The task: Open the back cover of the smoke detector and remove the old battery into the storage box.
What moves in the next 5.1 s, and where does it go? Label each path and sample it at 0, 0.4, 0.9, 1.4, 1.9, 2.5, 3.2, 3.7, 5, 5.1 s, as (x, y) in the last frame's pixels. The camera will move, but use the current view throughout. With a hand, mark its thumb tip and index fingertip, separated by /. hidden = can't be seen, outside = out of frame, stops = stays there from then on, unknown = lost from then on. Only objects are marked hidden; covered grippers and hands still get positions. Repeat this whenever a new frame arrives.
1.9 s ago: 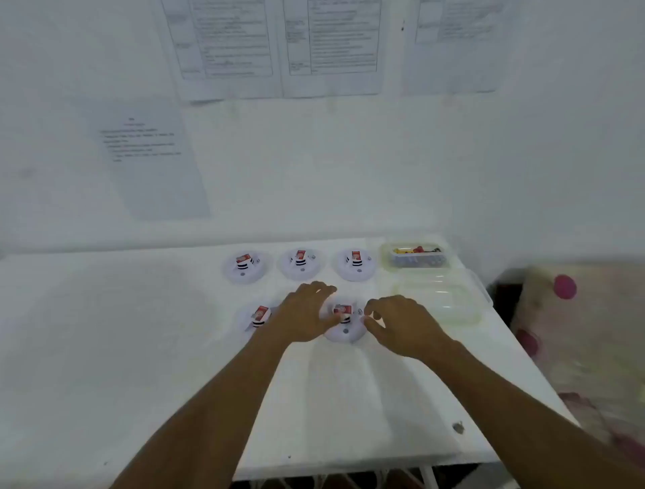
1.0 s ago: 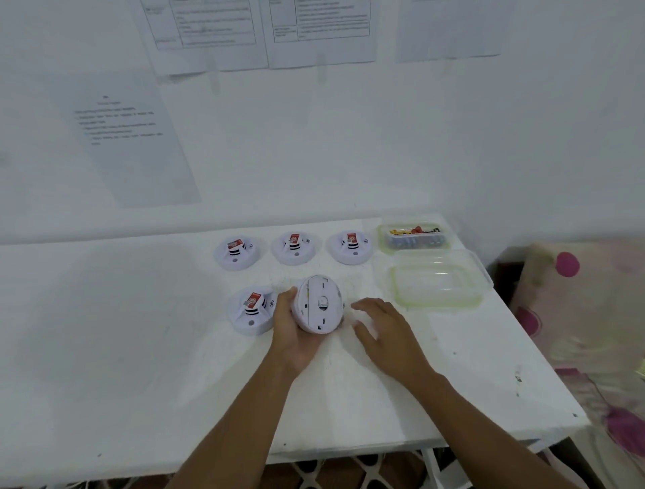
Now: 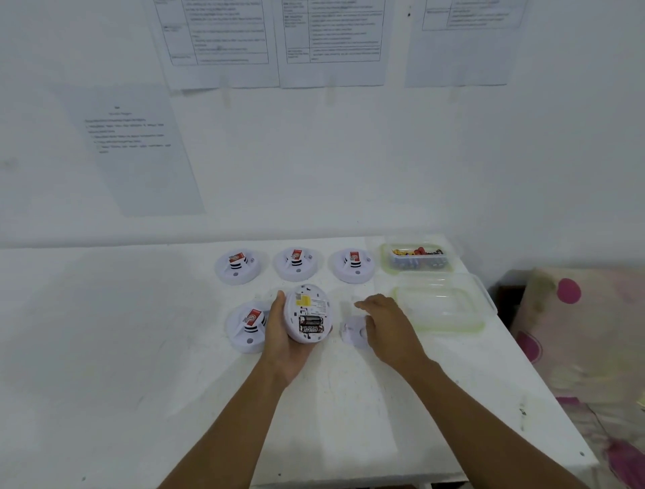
white round smoke detector: (307, 314) (308, 309) (321, 305) (330, 301) (343, 296) (339, 298) (285, 287) (307, 289) (328, 318) (325, 318)
white plastic back cover: (354, 331) (355, 327) (373, 326) stops
black AA battery: (311, 320) (310, 317) (329, 313) (336, 311) (419, 297) hidden hidden hidden (409, 302) (409, 302)
black AA battery: (311, 329) (310, 325) (322, 321) (333, 317) (345, 313) (341, 314) (296, 303) (374, 273) (414, 302) (414, 302)
left hand: (285, 294)/(309, 292) (286, 290)/(313, 288) (309, 289)/(334, 290) (313, 283)/(342, 285) (323, 278)/(348, 275) (314, 278)/(339, 277) (273, 270)/(301, 271) (291, 268)/(319, 272) (306, 315)/(303, 302) (308, 316)/(300, 300)
right hand: (372, 321)/(358, 307) (355, 336)/(345, 320) (322, 321)/(329, 305) (333, 319)/(328, 308) (412, 288)/(416, 286) (369, 296)/(368, 300) (314, 295)/(311, 299) (382, 266)/(383, 261) (354, 317)/(351, 313) (352, 317)/(351, 313)

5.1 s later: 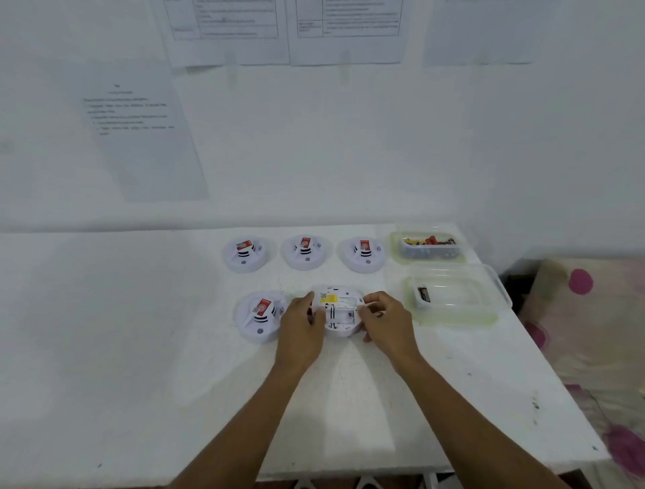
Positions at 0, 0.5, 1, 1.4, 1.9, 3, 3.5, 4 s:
white round smoke detector: (261, 315) (269, 308) (259, 299) (241, 300) (224, 294) (263, 286) (281, 274) (334, 264)
white plastic back cover: hidden hidden (258, 299) (260, 290) (274, 318) hidden (286, 315) (286, 315)
black AA battery: hidden hidden hidden (232, 305) (216, 299) (259, 295) (279, 278) (439, 276)
black AA battery: hidden hidden hidden (237, 313) (221, 307) hidden (283, 288) (345, 276)
left hand: (318, 306)/(310, 290) (282, 312)/(273, 294) (231, 277)/(264, 276) (208, 277)/(241, 278) (187, 272)/(225, 274) (242, 263)/(268, 267) (255, 251)/(290, 251) (316, 238)/(341, 239)
right hand: (363, 308)/(362, 305) (332, 298)/(325, 296) (248, 313)/(259, 283) (275, 284)/(270, 289) (267, 326)/(271, 302) (253, 302)/(260, 292) (288, 274)/(287, 270) (435, 263)/(436, 266)

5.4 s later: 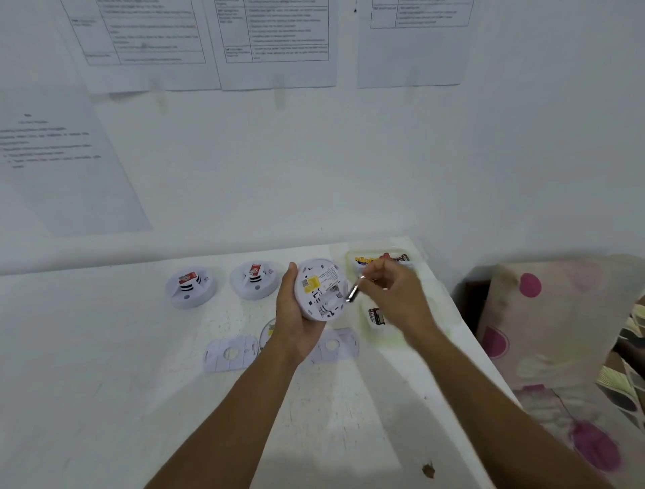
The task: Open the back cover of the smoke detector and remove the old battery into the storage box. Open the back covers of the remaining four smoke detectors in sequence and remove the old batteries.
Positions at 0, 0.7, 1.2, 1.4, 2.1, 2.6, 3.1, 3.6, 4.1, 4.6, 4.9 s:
white round smoke detector: (321, 289) (315, 291) (250, 306) (217, 319) (172, 353) stops
white round smoke detector: (192, 285) (192, 285) (192, 285) (192, 285) (192, 285) (192, 285) (194, 281) (194, 270) (211, 281) (144, 286) (138, 286)
white plastic back cover: hidden hidden hidden hidden hidden hidden hidden (213, 269) (224, 280) (214, 296) (213, 296)
black AA battery: (354, 290) (396, 316) (396, 316) (396, 316) (396, 316) (396, 316) (396, 316) (396, 316) (396, 316) hidden hidden
left hand: (297, 267)/(328, 268) (290, 266)/(322, 269) (231, 282)/(249, 276) (231, 343)/(212, 290) (180, 386)/(165, 320) (179, 308)/(170, 280) (209, 293)/(194, 273) (178, 255)/(209, 252) (187, 263)/(225, 264) (109, 270)/(147, 266) (102, 271)/(140, 267)
right hand: (360, 284)/(365, 279) (374, 286)/(374, 287) (277, 301)/(280, 294) (243, 309)/(246, 303) (221, 368)/(222, 333) (226, 321)/(216, 313) (235, 305)/(226, 303) (188, 277)/(205, 254) (195, 297)/(210, 268) (215, 281)/(206, 281) (201, 297)/(202, 281)

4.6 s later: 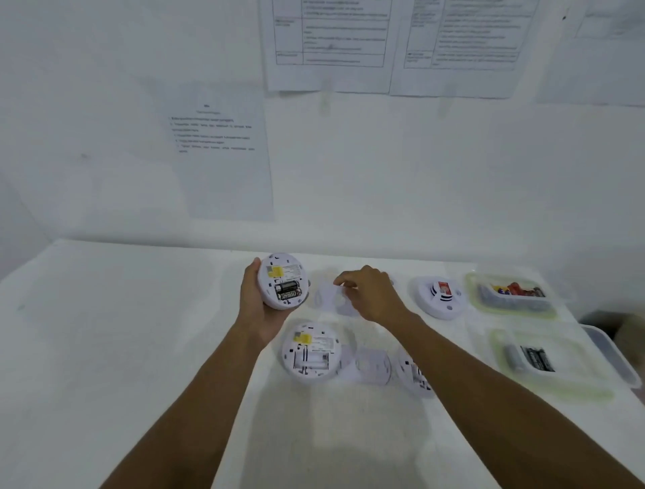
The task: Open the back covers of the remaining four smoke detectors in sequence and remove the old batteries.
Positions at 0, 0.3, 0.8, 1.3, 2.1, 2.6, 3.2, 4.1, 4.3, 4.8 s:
white round smoke detector: (283, 280) (275, 279) (289, 275) (325, 279) (389, 302) (444, 309) (463, 318) (469, 310) (470, 309) (476, 312)
black AA battery: (287, 286) (279, 284) (291, 280) (334, 287) (461, 309) (549, 324) (557, 359) (586, 368) stops
black AA battery: (289, 294) (281, 292) (294, 288) hidden hidden (450, 328) (469, 337) (479, 329) (481, 330) (525, 327)
left hand: (262, 261)/(288, 261) (252, 260)/(280, 261) (266, 256)/(293, 257) (308, 260)/(337, 264) (377, 280)/(409, 287) (429, 286)/(458, 290) (451, 294)/(471, 296) (451, 286)/(482, 291) (452, 285)/(485, 289) (464, 285)/(487, 291)
right hand: (347, 285)/(337, 284) (327, 298)/(325, 282) (338, 293)/(335, 293) (329, 293)/(332, 289) (399, 323)/(397, 311) (554, 309)/(547, 312) (565, 351)/(553, 350) (509, 334)/(497, 326) (511, 332)/(503, 329) (538, 317)/(547, 315)

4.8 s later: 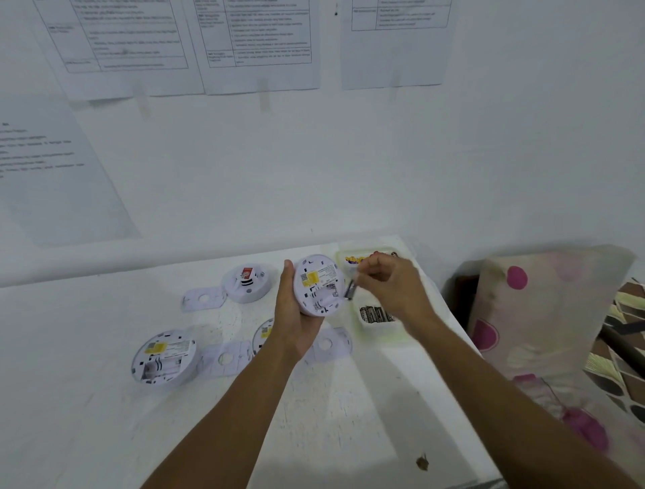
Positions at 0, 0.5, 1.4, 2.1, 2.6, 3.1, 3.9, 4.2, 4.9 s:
white round smoke detector: (317, 285) (329, 293) (236, 282) (162, 297) stops
white round smoke detector: (247, 281) (247, 281) (247, 281) (247, 281) (247, 281) (247, 281) (240, 270) (238, 275) (202, 275)
white plastic back cover: hidden hidden hidden hidden hidden hidden (247, 268) (243, 271) (258, 288)
black AA battery: (351, 289) (407, 315) stops
left hand: (293, 263)/(324, 264) (304, 270)/(328, 270) (237, 302)/(218, 260) (165, 318)/(152, 283) (165, 318)/(157, 286) (224, 294)/(217, 262) (224, 254)/(249, 254) (221, 259)/(251, 256) (176, 262)/(207, 258)
right hand: (356, 279)/(359, 275) (404, 293)/(405, 295) (253, 281)/(263, 280) (209, 300)/(208, 296) (210, 299)/(206, 293) (263, 276)/(261, 270) (252, 272)/(254, 260) (233, 281)/(247, 259) (271, 270)/(260, 274)

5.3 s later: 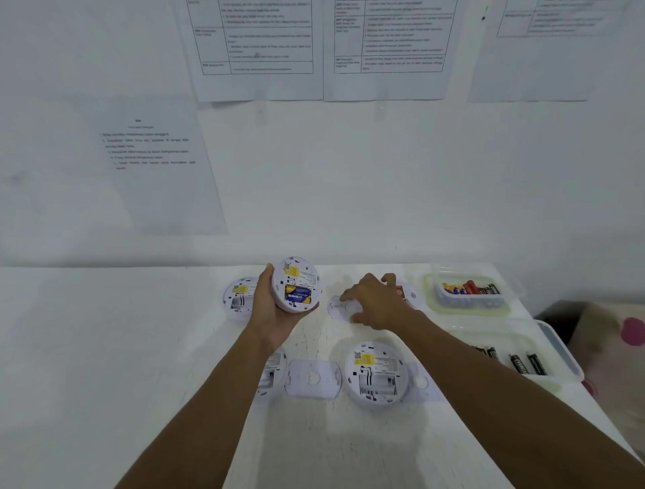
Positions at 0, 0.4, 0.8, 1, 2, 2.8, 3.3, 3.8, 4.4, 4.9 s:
white round smoke detector: (296, 284) (305, 281) (331, 287) (341, 293) (397, 297) (426, 312) (409, 315) (412, 314) (429, 314) (427, 310)
blue and yellow AA battery: (298, 289) (307, 287) (339, 294) (350, 302) (513, 347) (540, 367) stops
blue and yellow AA battery: (297, 297) (307, 295) hidden hidden (405, 317) (445, 335) (426, 337) (437, 333) (530, 360) (528, 366)
left hand: (273, 269)/(301, 270) (282, 265)/(310, 262) (311, 271)/(342, 270) (322, 276)/(353, 276) (370, 277)/(400, 274) (398, 294)/(420, 288) (379, 293)/(409, 290) (383, 292)/(415, 291) (402, 289)/(419, 289) (408, 289)/(430, 287)
right hand: (350, 316)/(341, 297) (341, 290)/(339, 278) (333, 299)/(343, 287) (342, 307)/(353, 296) (495, 330)/(502, 333) (459, 334)/(454, 331) (438, 338)/(426, 328) (431, 322)/(440, 322) (511, 344)/(518, 342) (477, 312)/(478, 318)

